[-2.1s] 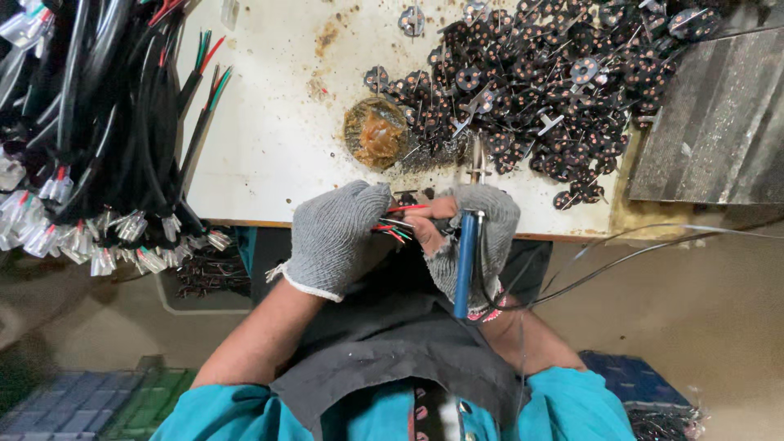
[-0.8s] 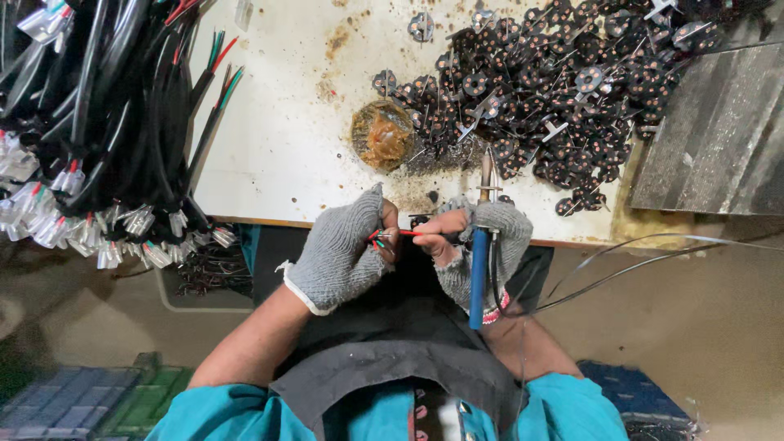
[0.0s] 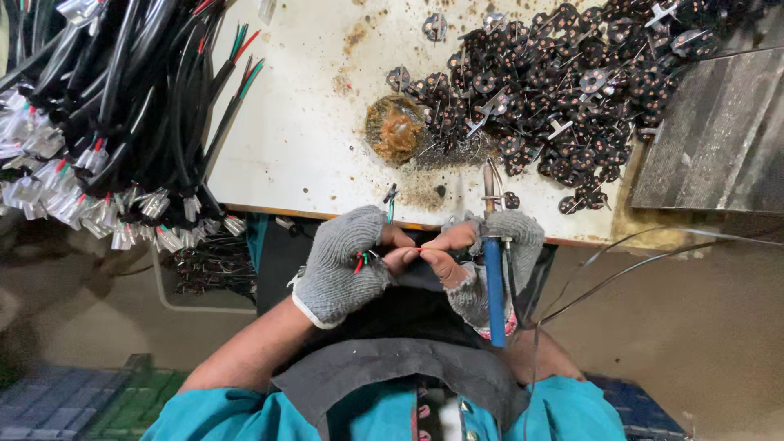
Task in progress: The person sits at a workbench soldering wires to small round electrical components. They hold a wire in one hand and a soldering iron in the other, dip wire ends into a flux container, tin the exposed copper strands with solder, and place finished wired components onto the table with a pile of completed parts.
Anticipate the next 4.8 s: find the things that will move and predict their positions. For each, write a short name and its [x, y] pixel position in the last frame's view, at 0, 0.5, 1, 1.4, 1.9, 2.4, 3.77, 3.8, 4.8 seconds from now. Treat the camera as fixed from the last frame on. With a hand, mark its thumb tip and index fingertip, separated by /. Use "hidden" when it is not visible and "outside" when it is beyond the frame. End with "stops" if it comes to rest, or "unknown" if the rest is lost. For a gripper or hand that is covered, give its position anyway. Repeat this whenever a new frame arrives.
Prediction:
blue-handled soldering iron: [492, 254] [508, 226] [496, 234] [462, 254] [475, 265] [448, 234] [456, 272] [456, 270] [444, 279]
bunch of cables with red, green and black wires: [365, 257] [332, 163] [342, 167] [344, 252] [367, 242] [376, 224] [384, 223] stops
small round black component: [391, 194] [338, 113] [338, 112] [395, 229] [420, 235] [407, 208] stops
left hand: [413, 255]/[403, 247] [364, 155]/[351, 159] [373, 155]/[358, 156] [370, 278]/[362, 277] [398, 265]/[389, 266] [386, 236]/[385, 218] [398, 239]/[387, 212] stops
right hand: [428, 249]/[434, 250] [455, 202]/[466, 204] [441, 211]/[454, 215] [423, 242]/[425, 219] [418, 246]/[426, 227] [410, 219]/[418, 207] [431, 260]/[430, 243] [431, 261]/[429, 244] [422, 255]/[439, 280]

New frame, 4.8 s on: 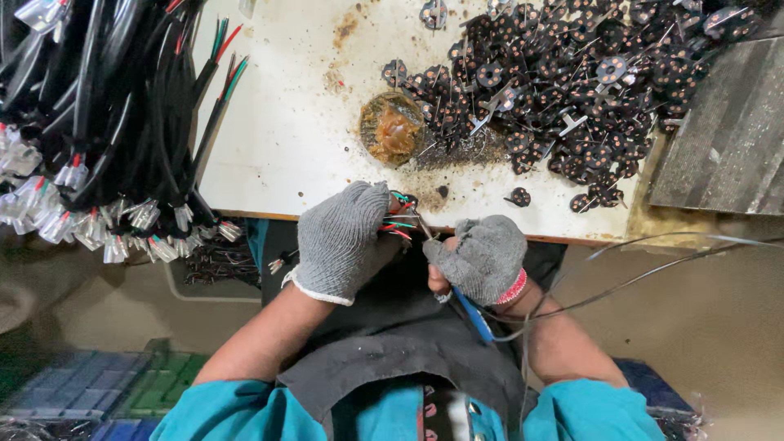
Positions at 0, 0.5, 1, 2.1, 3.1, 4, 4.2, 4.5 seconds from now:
blue-handled soldering iron: [450, 277] [451, 277] [466, 275] [474, 230] [489, 256] [489, 292] [489, 294] [500, 295]
bunch of cables with red, green and black wires: [388, 222] [390, 222] [391, 226] [399, 227] [399, 230] [401, 276] [410, 283] [379, 277]
small round black component: [409, 202] [409, 204] [410, 208] [417, 209] [418, 211] [413, 219] [408, 228] [402, 248]
left hand: [403, 239]/[392, 210] [403, 242]/[392, 211] [403, 243]/[392, 214] [410, 242]/[400, 215] [413, 246]/[398, 220] [409, 290]/[413, 259] [415, 305]/[418, 261] [390, 283]/[408, 271]
right hand: [426, 253]/[444, 277] [428, 255]/[446, 280] [442, 261]/[444, 253] [446, 215]/[452, 208] [445, 240]/[441, 215] [426, 288]/[436, 278] [425, 290]/[430, 282] [427, 294]/[434, 285]

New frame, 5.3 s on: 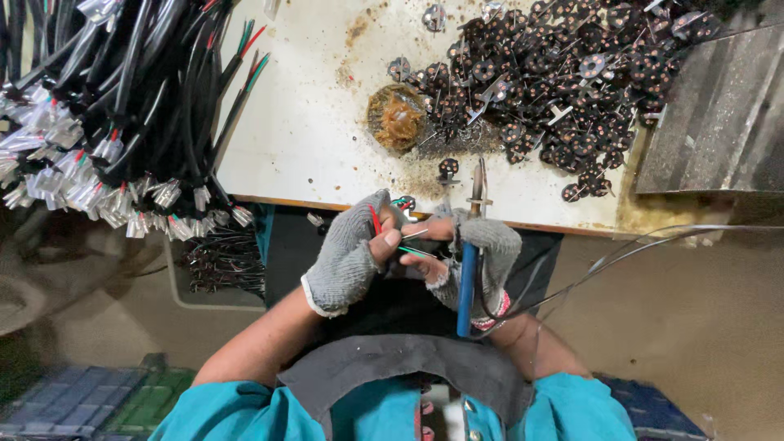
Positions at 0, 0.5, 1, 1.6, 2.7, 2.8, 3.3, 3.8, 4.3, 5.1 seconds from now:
blue-handled soldering iron: [470, 249] [484, 241] [484, 243] [489, 247] [503, 269] [502, 267] [508, 268] [500, 241] [501, 249] [511, 214]
bunch of cables with red, green and black wires: [383, 233] [390, 241] [401, 243] [385, 252] [383, 229] [384, 232] [388, 235] [383, 244] [388, 255] [320, 194]
small round black component: [405, 203] [402, 205] [404, 210] [407, 212] [400, 198] [398, 196] [417, 216] [395, 192] [398, 199] [327, 135]
left hand: [399, 235]/[387, 237] [396, 254]/[399, 235] [401, 258]/[398, 253] [399, 267]/[384, 257] [404, 237]/[396, 232] [408, 241]/[398, 234] [417, 252]/[420, 234] [416, 243]/[413, 236] [421, 249]/[413, 253] [366, 183]/[358, 187]
right hand: [408, 249]/[414, 228] [421, 242]/[428, 235] [417, 257]/[425, 245] [433, 252]/[431, 253] [437, 261]/[440, 250] [437, 258]/[441, 248] [440, 256]/[445, 252] [436, 246]/[448, 231] [438, 257]/[447, 249] [471, 195]/[486, 198]

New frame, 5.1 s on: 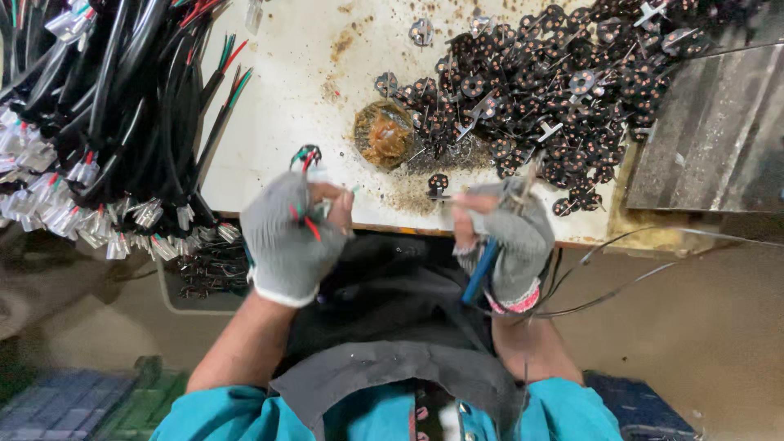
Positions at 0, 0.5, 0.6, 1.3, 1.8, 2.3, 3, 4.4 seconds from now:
blue-handled soldering iron: [499, 236] [460, 212] [458, 223] [456, 252] [445, 276] [439, 278] [440, 278] [445, 277]
bunch of cables with red, green and black wires: [304, 214] [318, 163] [308, 179] [359, 219] [365, 218] [370, 214] stops
small round black component: [310, 154] [329, 119] [317, 131] [368, 179] stops
small round black component: [437, 184] [425, 197] [420, 209] [390, 213] [392, 214] [394, 213] stops
left hand: [351, 202]/[343, 206] [355, 159]/[341, 158] [348, 177]/[337, 176] [378, 222]/[362, 218] [375, 234]/[369, 210] [375, 229]/[369, 210] stops
right hand: [457, 217]/[472, 221] [430, 208]/[437, 202] [416, 217]/[437, 214] [420, 277]/[440, 225] [420, 266]/[420, 257] [420, 264]/[417, 257] [419, 265]/[427, 270] [427, 259]/[431, 266]

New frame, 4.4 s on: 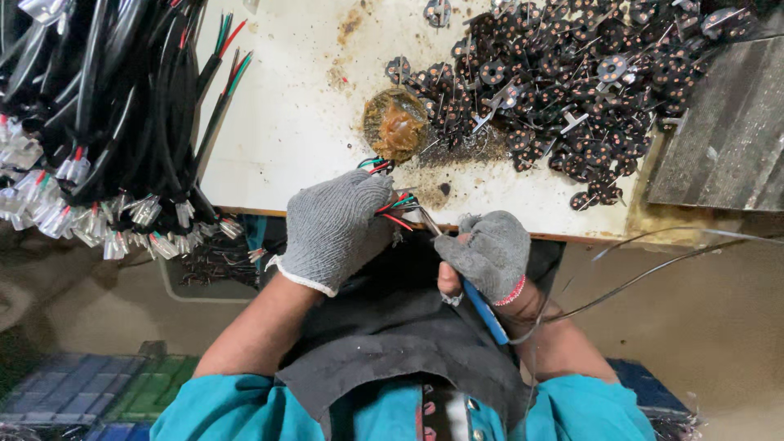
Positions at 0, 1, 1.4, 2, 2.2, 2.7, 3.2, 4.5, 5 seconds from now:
blue-handled soldering iron: [459, 269] [459, 271] [461, 273] [490, 255] [477, 246] [484, 240] [488, 241] [481, 250] [487, 262]
bunch of cables with red, green and black wires: [386, 208] [385, 209] [387, 210] [387, 212] [387, 213] [389, 214] [390, 213] [379, 230] [368, 247]
small round black component: [386, 165] [386, 167] [387, 167] [387, 170] [386, 171] [388, 171] [387, 171] [392, 188] [378, 213]
small round black component: [409, 201] [409, 201] [410, 203] [411, 208] [411, 209] [411, 209] [412, 207] [412, 216] [403, 217]
left hand: [391, 217]/[382, 208] [395, 218]/[385, 207] [396, 218]/[384, 208] [396, 226]/[383, 212] [394, 228]/[383, 212] [400, 228]/[387, 211] [404, 227]/[383, 213] [398, 246]/[395, 218] [406, 271]/[400, 258]
right hand: [440, 251]/[444, 258] [440, 265]/[435, 260] [441, 263]/[437, 261] [455, 245]/[472, 240] [450, 223]/[456, 213] [439, 234]/[441, 217] [445, 227]/[446, 218] [417, 235]/[431, 230] [425, 254]/[431, 250]

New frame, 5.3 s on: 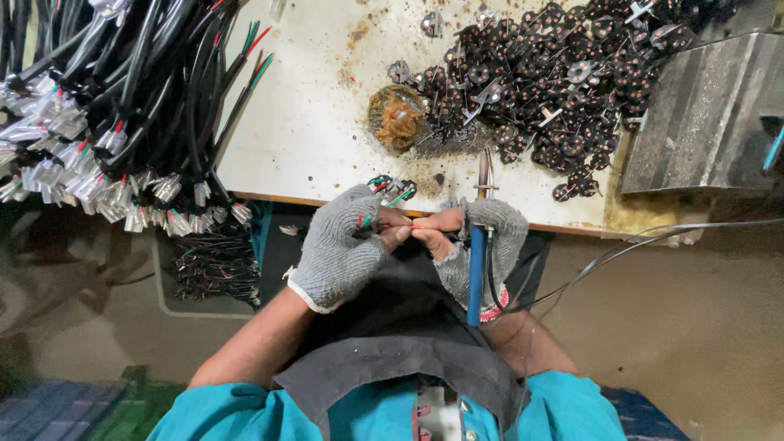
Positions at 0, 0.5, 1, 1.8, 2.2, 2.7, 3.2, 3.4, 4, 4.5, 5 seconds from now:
blue-handled soldering iron: [478, 236] [504, 224] [506, 171] [489, 195] [473, 221] [451, 224] [445, 208] [448, 212] [431, 195] [437, 193] [440, 191]
bunch of cables with red, green and black wires: [368, 220] [339, 225] [342, 126] [340, 133] [342, 215] [380, 215] [369, 179] [371, 178] [373, 178] [379, 176] [386, 176]
small round black component: [381, 185] [337, 150] [342, 86] [337, 94] [368, 198] [386, 193] [378, 152] [379, 150] [378, 147] [379, 141] [379, 140]
small round black component: [407, 189] [363, 164] [358, 96] [354, 102] [382, 207] [416, 214] [401, 182] [402, 180] [400, 171] [403, 171] [407, 170]
left hand: [405, 237]/[400, 227] [381, 202]/[368, 207] [375, 132]/[360, 131] [371, 136]/[356, 136] [361, 247]/[357, 245] [396, 243]/[387, 231] [391, 191]/[375, 182] [391, 187]/[377, 173] [386, 188]/[379, 169] [388, 186]/[382, 162] [392, 187]/[380, 172]
right hand: [418, 228]/[428, 227] [442, 212]/[456, 207] [453, 161]/[488, 150] [437, 174]/[449, 174] [413, 221]/[432, 201] [411, 221]/[418, 205] [404, 204]/[421, 189] [402, 198]/[424, 203] [392, 188]/[404, 177] [401, 193]/[404, 161] [406, 190]/[408, 161]

